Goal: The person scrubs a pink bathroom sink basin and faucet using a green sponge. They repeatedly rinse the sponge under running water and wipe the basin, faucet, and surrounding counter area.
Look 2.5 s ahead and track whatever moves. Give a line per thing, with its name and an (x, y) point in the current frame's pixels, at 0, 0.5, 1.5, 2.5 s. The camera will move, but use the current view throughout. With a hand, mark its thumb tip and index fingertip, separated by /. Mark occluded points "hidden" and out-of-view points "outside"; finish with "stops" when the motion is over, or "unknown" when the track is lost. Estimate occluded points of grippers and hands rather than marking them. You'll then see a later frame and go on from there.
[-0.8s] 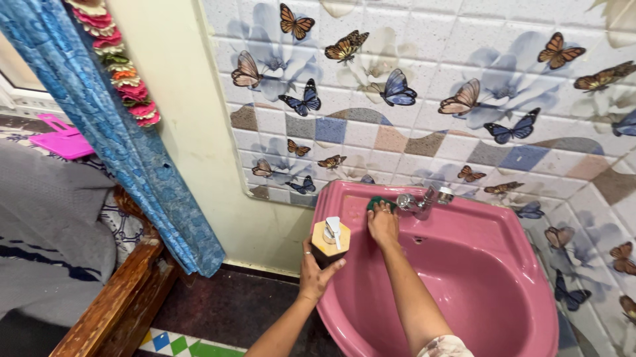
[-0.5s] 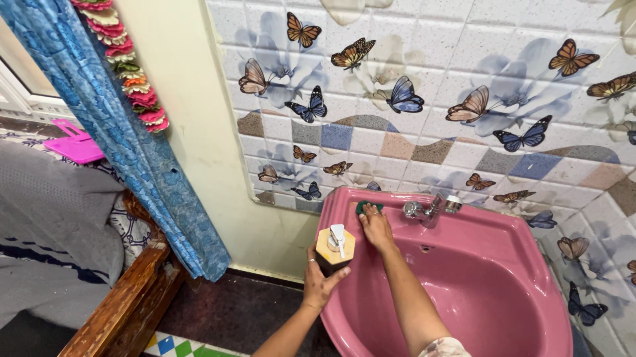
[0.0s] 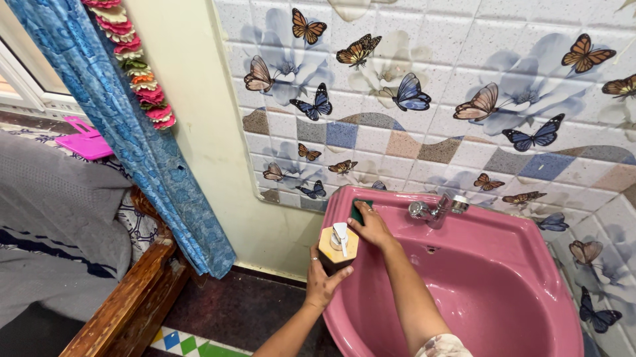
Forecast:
green sponge: (359, 210) (358, 227) (358, 219) (425, 246)
black hexagonal soap dispenser: (337, 249) (335, 249) (335, 250) (345, 236)
left hand: (351, 268)/(324, 240) (349, 268)/(323, 241) (350, 268)/(323, 242) (360, 258)/(330, 233)
right hand: (350, 220)/(357, 203) (366, 223)/(361, 218) (358, 229)/(354, 216) (425, 250)/(420, 246)

